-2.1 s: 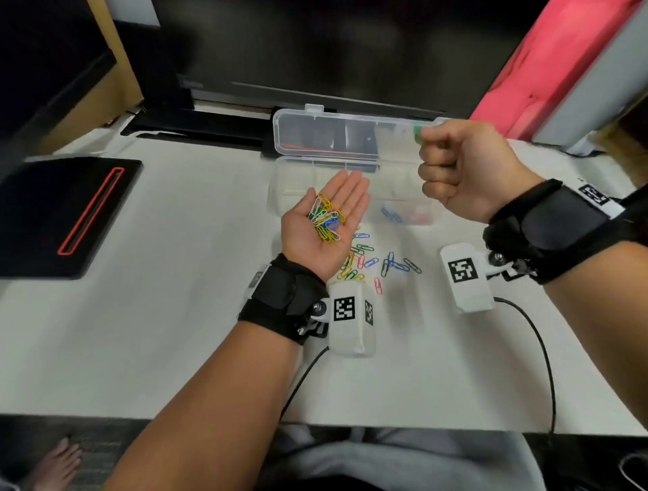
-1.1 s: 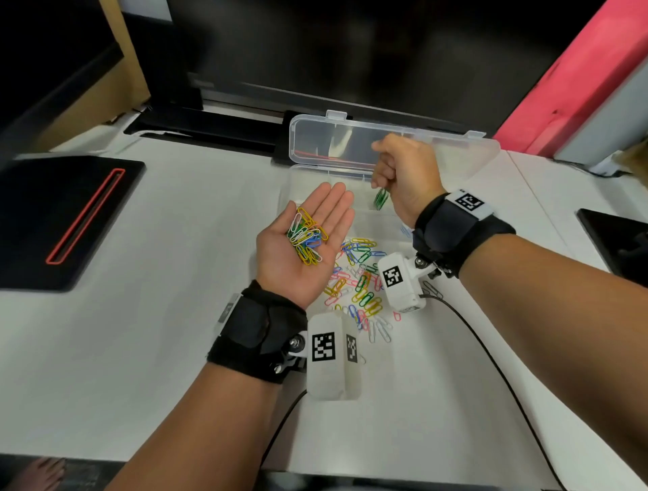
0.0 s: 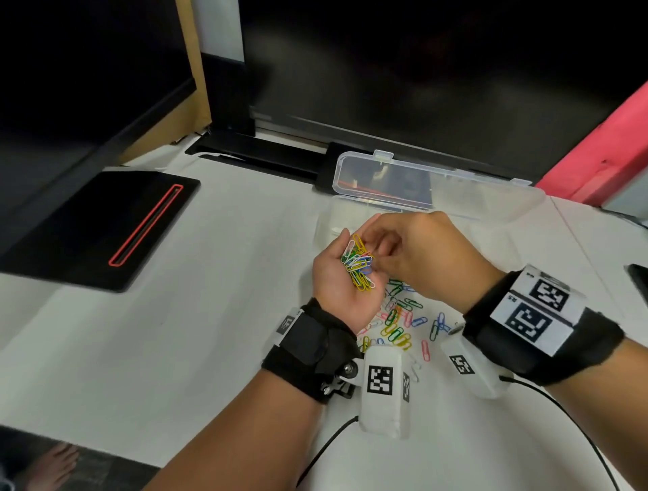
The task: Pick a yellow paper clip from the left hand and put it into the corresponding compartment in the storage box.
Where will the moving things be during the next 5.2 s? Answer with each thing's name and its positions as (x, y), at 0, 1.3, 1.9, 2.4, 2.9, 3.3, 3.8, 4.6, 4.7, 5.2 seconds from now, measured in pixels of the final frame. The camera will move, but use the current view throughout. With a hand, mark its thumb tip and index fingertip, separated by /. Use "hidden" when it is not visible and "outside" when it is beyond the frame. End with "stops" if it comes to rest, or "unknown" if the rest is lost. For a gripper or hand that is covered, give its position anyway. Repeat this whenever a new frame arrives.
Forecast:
right hand: (375, 266)/(361, 248) (401, 215)/(393, 225) (424, 198)/(428, 196) (373, 244)/(365, 253) (368, 250)/(362, 254) (370, 252)/(370, 263) (406, 193)/(428, 213) (366, 259)/(366, 265) (366, 257)/(367, 264) (423, 207)/(436, 212)

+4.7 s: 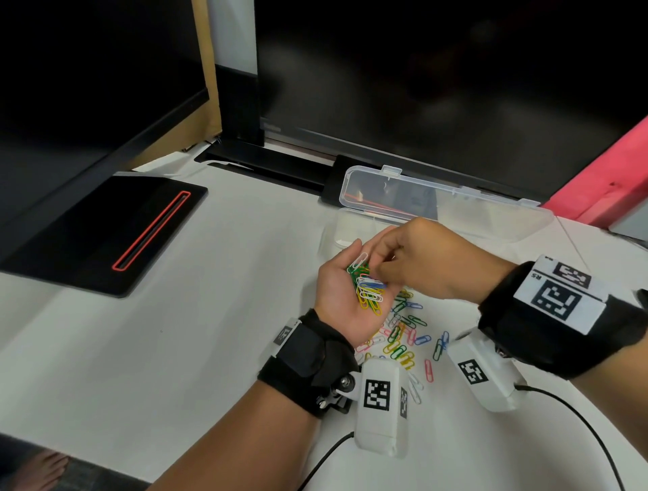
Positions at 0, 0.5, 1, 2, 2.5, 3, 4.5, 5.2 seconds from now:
handful of mixed-color paper clips: (367, 283) (358, 281) (356, 281) (355, 272) (353, 268) (354, 272) (360, 273) (354, 272)
yellow paper clips: (436, 223) (435, 223) hidden hidden hidden (422, 249) hidden hidden
left hand: (362, 247)/(395, 239) (357, 243)/(392, 234) (355, 243)/(389, 232) stops
right hand: (371, 273)/(372, 280) (430, 225)/(444, 230) (429, 214)/(440, 249) (375, 249)/(367, 257) (350, 288)/(365, 292) (399, 240)/(416, 252) (374, 260)/(378, 263) (375, 274)/(372, 285)

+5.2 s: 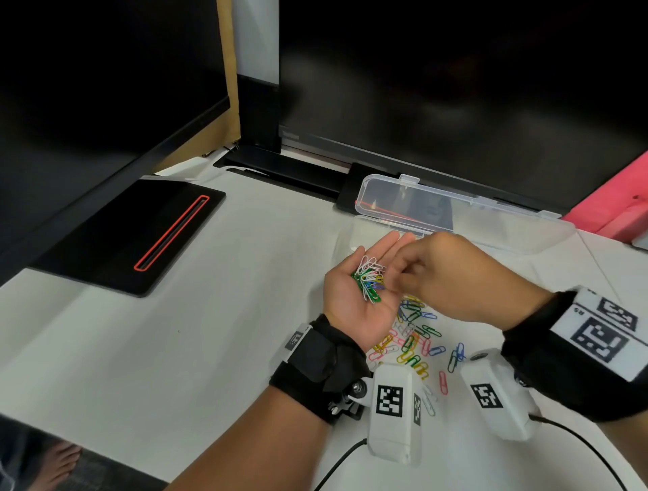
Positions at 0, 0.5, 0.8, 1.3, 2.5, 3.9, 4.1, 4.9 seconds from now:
handful of mixed-color paper clips: (369, 278) (373, 278) (370, 279) (369, 282) (362, 278) (337, 279) (322, 266) (319, 267)
yellow paper clips: hidden (449, 251) hidden hidden (513, 275) (464, 258) (449, 261) (387, 239)
blue paper clips: hidden (388, 283) (388, 283) hidden (379, 276) (354, 278) (338, 264) (335, 266)
left hand: (366, 251)/(402, 241) (368, 248)/(402, 238) (365, 250)/(400, 240) (366, 251)/(402, 241) (357, 247)/(392, 233) (334, 248)/(369, 234) (318, 236)/(347, 221) (312, 238)/(341, 224)
right hand: (391, 282)/(387, 292) (421, 219)/(407, 225) (400, 259)/(376, 271) (381, 289)/(370, 284) (507, 253)/(530, 269) (445, 228)/(428, 220) (428, 220)/(419, 232) (384, 230)/(366, 241)

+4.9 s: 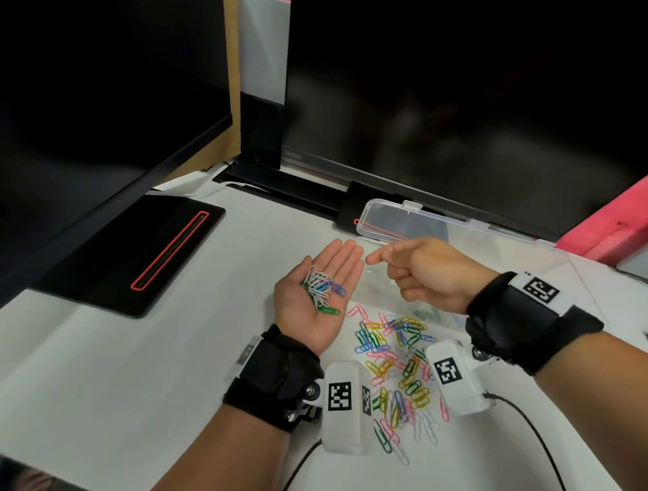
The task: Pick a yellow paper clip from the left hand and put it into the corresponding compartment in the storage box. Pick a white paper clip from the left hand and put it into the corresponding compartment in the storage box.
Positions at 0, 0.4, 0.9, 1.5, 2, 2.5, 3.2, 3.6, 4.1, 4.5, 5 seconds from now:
handful of mixed-color paper clips: (321, 290) (319, 287) (319, 287) (313, 285) (314, 285) (317, 286) (321, 289) (321, 288) (340, 295) (375, 303) (360, 302)
yellow paper clips: (390, 262) (367, 253) hidden hidden hidden hidden (412, 257) (392, 292) stops
blue paper clips: (337, 289) (336, 286) (336, 286) (330, 284) (332, 284) (334, 285) (337, 290) (336, 289) (357, 295) (380, 299) (414, 305)
left hand: (315, 260)/(344, 247) (312, 257)/(343, 244) (312, 255)/(344, 242) (307, 255)/(337, 240) (307, 254)/(338, 239) (309, 256)/(339, 241) (318, 259)/(349, 247) (318, 258)/(348, 247) (337, 259)/(368, 249) (371, 268)/(405, 255) (353, 268)/(385, 258)
right hand: (387, 254)/(369, 264) (372, 252)/(375, 266) (370, 257)/(375, 261) (365, 252)/(378, 248) (374, 254)/(375, 256) (387, 239)/(396, 245) (413, 234)/(410, 238) (417, 234)/(412, 236) (385, 286)/(377, 291) (396, 307)/(382, 297) (417, 281)/(392, 292)

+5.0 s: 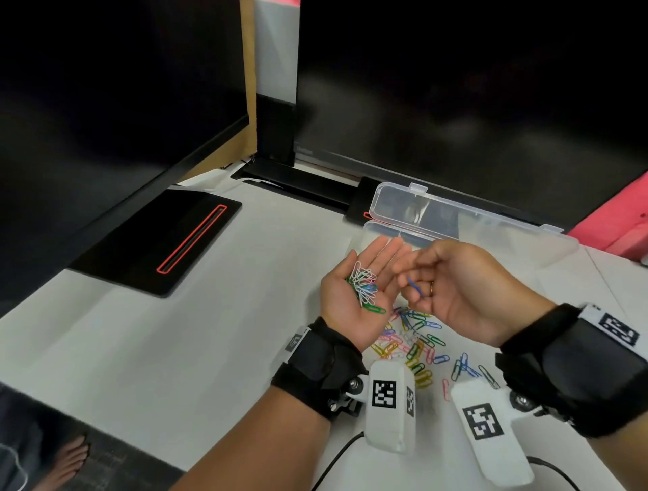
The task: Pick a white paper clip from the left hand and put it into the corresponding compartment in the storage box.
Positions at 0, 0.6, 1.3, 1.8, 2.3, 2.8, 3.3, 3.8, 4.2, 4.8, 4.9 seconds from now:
handful of mixed-color paper clips: (364, 286) (364, 286) (338, 276) (362, 284) (311, 270) (314, 268) (337, 273) (357, 287) stops
blue paper clips: (415, 288) (413, 265) (411, 240) (419, 251) (426, 262) (368, 263) hidden hidden hidden hidden hidden
green paper clips: hidden hidden (348, 294) (373, 304) (320, 288) (324, 287) (364, 282) (420, 275) hidden hidden hidden
left hand: (358, 254)/(389, 245) (359, 252)/(393, 243) (330, 247)/(358, 232) (357, 252)/(388, 240) (308, 241)/(335, 230) (311, 239)/(338, 229) (333, 242)/(364, 227) (349, 258)/(381, 246) (349, 260)/(382, 251) stops
right hand: (417, 263)/(392, 273) (377, 288)/(370, 287) (420, 253)/(420, 253) (380, 268)/(380, 271) (423, 238)/(425, 249) (377, 195)/(378, 214) (346, 301)/(346, 287) (417, 267)/(405, 278) (391, 257)/(382, 277) (368, 286)/(365, 290) (371, 282)/(367, 288)

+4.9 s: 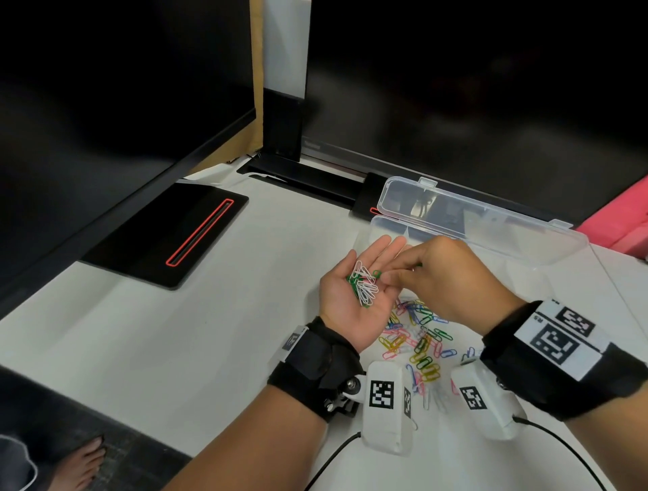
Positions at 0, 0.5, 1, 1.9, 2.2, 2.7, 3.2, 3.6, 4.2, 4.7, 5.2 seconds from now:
green paper clips: hidden (439, 235) hidden hidden hidden (428, 242) (423, 254) hidden hidden hidden (365, 242)
left hand: (356, 256)/(390, 247) (356, 250)/(392, 248) (346, 248)/(390, 251) (347, 252)/(388, 245) (352, 251)/(391, 255) (346, 248)/(387, 242) (342, 245)/(385, 244) (336, 240)/(389, 245) (335, 241)/(385, 244) (332, 244)/(374, 251) (334, 240)/(387, 240)
right hand: (380, 275)/(377, 281) (422, 218)/(443, 239) (378, 243)/(364, 260) (367, 271)/(357, 278) (353, 284)/(348, 289) (415, 233)/(424, 244) (401, 225)/(422, 242) (376, 181)/(394, 236) (356, 228)/(343, 241) (349, 267)/(338, 269) (371, 236)/(362, 246)

